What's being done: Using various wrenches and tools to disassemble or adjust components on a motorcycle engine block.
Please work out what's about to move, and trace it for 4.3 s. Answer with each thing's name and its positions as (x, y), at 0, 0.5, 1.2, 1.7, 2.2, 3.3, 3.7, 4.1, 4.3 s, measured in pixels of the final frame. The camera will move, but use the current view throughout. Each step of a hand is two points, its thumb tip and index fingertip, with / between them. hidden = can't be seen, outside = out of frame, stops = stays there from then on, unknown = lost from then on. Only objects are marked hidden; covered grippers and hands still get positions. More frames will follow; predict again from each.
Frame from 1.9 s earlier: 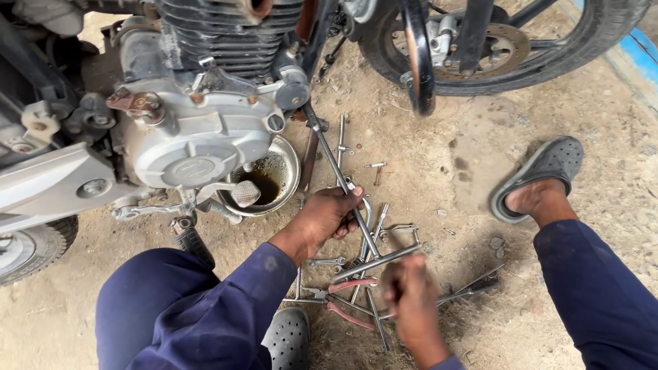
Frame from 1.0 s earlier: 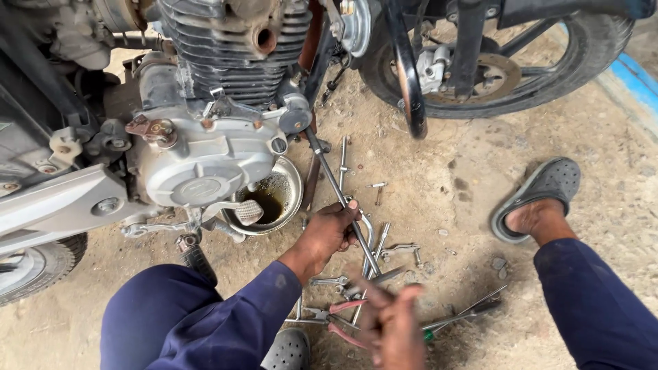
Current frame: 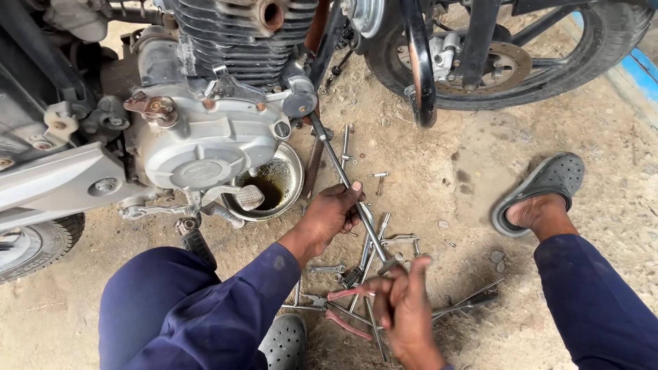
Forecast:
left hand: (359, 183)/(364, 204) (377, 202)/(379, 224) (374, 193)/(376, 216) (364, 190)/(367, 214) (364, 188)/(370, 214) (371, 196)/(373, 217) (364, 192)/(368, 212) (356, 180)/(363, 200) (349, 178)/(360, 197)
right hand: (428, 258)/(378, 269) (420, 265)/(425, 258) (395, 284)/(345, 284) (462, 280)/(401, 246) (402, 261)/(380, 251) (376, 293)/(364, 281) (413, 290)/(412, 258) (404, 298)/(381, 281) (422, 265)/(358, 262)

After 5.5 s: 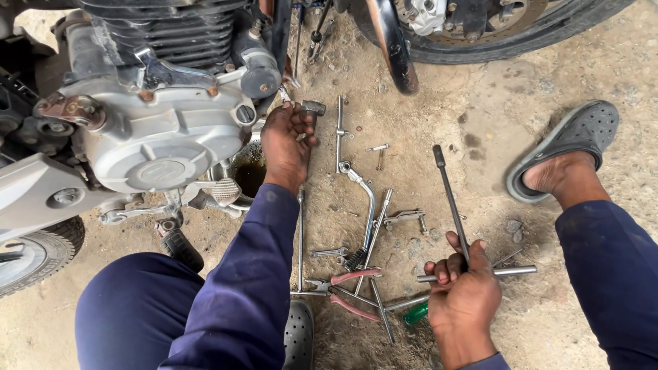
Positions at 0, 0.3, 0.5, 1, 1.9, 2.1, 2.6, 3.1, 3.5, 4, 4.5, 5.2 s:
T-handle socket wrench with dark socket: (454, 211) (449, 205) (447, 208) (311, 190) (299, 189) (298, 191) (297, 177) (300, 192) (290, 185) (291, 185) (293, 190) (297, 192)
T-handle socket wrench with long steel socket: (411, 302) (411, 302) (411, 302) (411, 302) (411, 302) (411, 302) (411, 302) (411, 302) (408, 318) (481, 248) (570, 143) (519, 183)
left hand: (285, 106)/(300, 108) (328, 144)/(335, 144) (350, 156)/(358, 159) (298, 144)/(314, 163) (276, 134)/(288, 143) (284, 145)/(304, 162) (335, 216)/(327, 238) (352, 224)/(333, 257) (337, 218)/(322, 240) (336, 222)/(320, 235) (334, 225)/(323, 243) (336, 223)/(324, 243)
right hand: (487, 248)/(460, 243) (482, 240)/(446, 235) (477, 245)/(444, 240) (359, 249)/(327, 250) (340, 221)/(303, 233) (353, 224)/(300, 238) (448, 207)/(403, 205) (379, 289)/(389, 284) (416, 298)/(418, 291) (532, 206)/(530, 201) outside (654, 62)/(637, 134)

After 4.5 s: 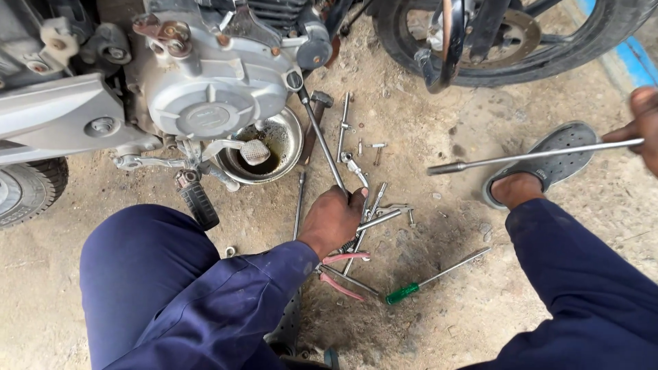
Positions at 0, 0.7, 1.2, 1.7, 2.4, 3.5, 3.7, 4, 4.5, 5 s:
T-handle socket wrench with dark socket: (328, 157) (332, 159) (326, 156) (330, 153) (315, 146) (329, 152) (324, 154) (312, 137) (313, 192) (312, 180)
T-handle socket wrench with long steel socket: (540, 155) (508, 176) (440, 192) (482, 172) (441, 181) (419, 222) (413, 234) (393, 244) stops
left hand: (364, 190)/(345, 209) (365, 189)/(347, 209) (361, 186)/(340, 207) (356, 180)/(353, 202) (329, 162)/(336, 197) (352, 166)/(346, 198) (350, 174)/(336, 201) (357, 147)/(332, 160) (296, 54)/(288, 44) (352, 125)/(338, 120)
right hand: (619, 103)/(607, 124) (608, 97)/(590, 148) (481, 131)/(497, 162) (550, 110)/(589, 134) (463, 106)/(489, 154) (408, 236)/(413, 237) (364, 276)/(378, 245) (316, 215)/(318, 188) (314, 207)/(319, 192) (310, 224)/(317, 204)

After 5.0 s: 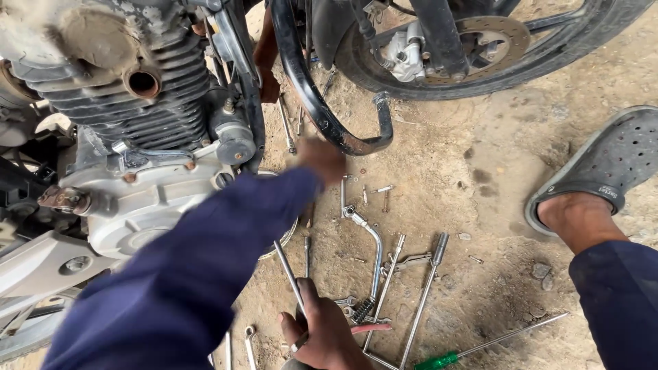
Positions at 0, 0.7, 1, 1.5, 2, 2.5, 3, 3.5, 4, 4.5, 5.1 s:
T-handle socket wrench with dark socket: (285, 262) (264, 241) (282, 233) (291, 239) (271, 254) (270, 257) (270, 243) (267, 248) (271, 250) (280, 250) (282, 248)
left hand: (331, 179)/(318, 176) outside/(281, 342) (288, 345)/(276, 327) (314, 326)/(300, 325) (298, 355)/(288, 346) (316, 359)/(301, 331) (311, 348)/(295, 325) (298, 339)/(291, 330) (301, 331)/(298, 322) (314, 323)/(308, 309) (325, 324)/(321, 314)
right hand: (285, 317)/(296, 286) (265, 361)/(264, 331) (318, 328)/(315, 303) (292, 355)/(298, 332) (288, 362)/(306, 334) (304, 345)/(312, 332) (316, 322)/(331, 325) (323, 315)/(336, 314) (310, 319)/(337, 323) (306, 326)/(336, 328) (351, 246)/(346, 281)

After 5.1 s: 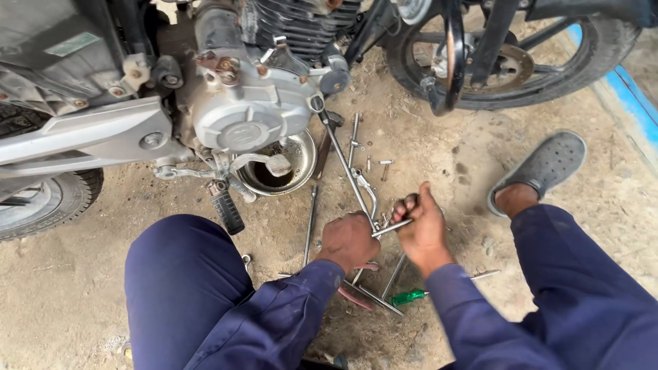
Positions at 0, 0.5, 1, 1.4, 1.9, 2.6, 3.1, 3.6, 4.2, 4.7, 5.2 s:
left hand: (369, 241)/(363, 236) (374, 201)/(363, 228) (378, 201)/(372, 224) (379, 202)/(377, 226) (370, 187)/(373, 210) (352, 150)/(362, 163) (349, 144)/(359, 158) (393, 199)/(355, 219) (344, 159)/(349, 164) (343, 158)/(346, 158) (337, 153)/(344, 159)
right hand: (415, 179)/(404, 205) (445, 184)/(416, 213) (427, 185)/(426, 206) (421, 184)/(417, 198) (414, 180)/(410, 198) (383, 220)/(385, 211) (364, 213)/(366, 216) (359, 215)/(353, 216) (358, 218)/(352, 212) (359, 217)/(362, 199) (356, 214)/(358, 202)

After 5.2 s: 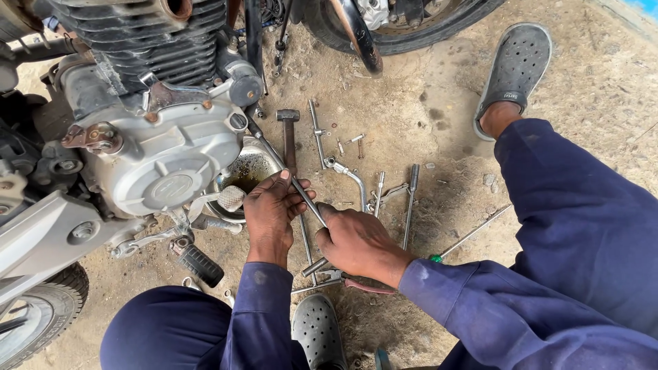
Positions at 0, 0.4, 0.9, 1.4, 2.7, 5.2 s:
T-handle socket wrench with dark socket: (299, 187) (298, 189) (294, 182) (295, 183) (299, 182) (321, 171)
T-handle socket wrench with long steel socket: (408, 221) (408, 221) (408, 221) (408, 221) (419, 210) (481, 95)
left hand: (283, 172)/(294, 174) (280, 169)/(290, 170) (284, 176)/(288, 170) (285, 187)/(285, 173) (343, 257)/(330, 239) (382, 208)/(374, 192)
right hand: (322, 232)/(323, 216) (318, 231)/(324, 233) (326, 227)/(321, 208) (321, 224)/(324, 209) (406, 232)/(418, 233) outside

